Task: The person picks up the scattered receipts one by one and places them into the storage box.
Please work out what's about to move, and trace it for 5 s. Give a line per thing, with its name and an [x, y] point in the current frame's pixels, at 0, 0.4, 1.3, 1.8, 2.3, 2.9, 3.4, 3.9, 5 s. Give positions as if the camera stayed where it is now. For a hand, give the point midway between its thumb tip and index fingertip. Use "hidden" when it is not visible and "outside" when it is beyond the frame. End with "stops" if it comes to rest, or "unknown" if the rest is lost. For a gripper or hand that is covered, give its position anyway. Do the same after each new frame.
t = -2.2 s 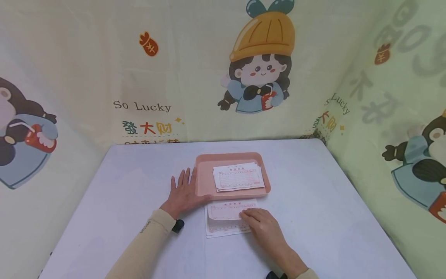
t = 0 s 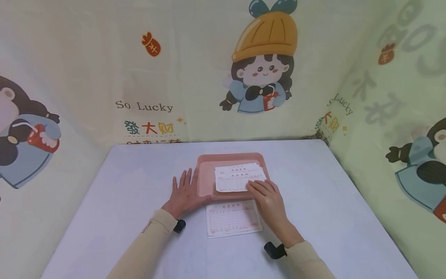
right hand: [251, 190] [249, 186] [252, 191] [255, 198] [255, 206] [251, 216] [247, 222] [245, 228] [250, 228]

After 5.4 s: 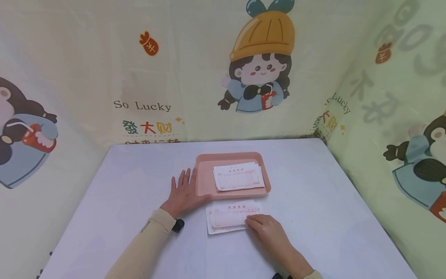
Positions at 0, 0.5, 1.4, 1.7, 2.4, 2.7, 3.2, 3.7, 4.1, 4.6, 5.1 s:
white receipt with red print: [237, 215] [238, 214] [240, 211] [241, 209] [242, 201] [241, 196] [242, 187] [239, 182] stops
right hand: [250, 227] [251, 226] [252, 219] [254, 219] [256, 213] [255, 207] [254, 197] [248, 191] [246, 189] [248, 191] [253, 198]

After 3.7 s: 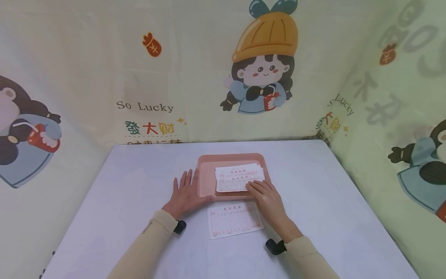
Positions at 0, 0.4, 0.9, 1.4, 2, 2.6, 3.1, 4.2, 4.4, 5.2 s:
right hand: [250, 192] [248, 190] [250, 192] [255, 200] [255, 212] [250, 223] [248, 227] [250, 227] [251, 227] [253, 223]

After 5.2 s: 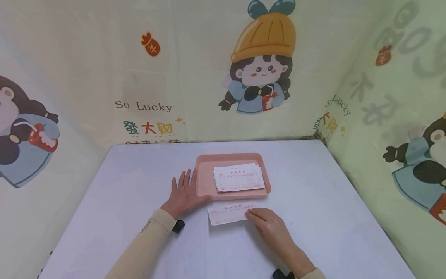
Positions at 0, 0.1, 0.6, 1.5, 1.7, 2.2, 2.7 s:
white receipt with red print: [233, 213] [234, 213] [236, 211] [240, 194] [240, 191] [242, 183] hidden
right hand: [251, 221] [251, 221] [252, 218] [256, 203] [256, 201] [255, 192] unknown

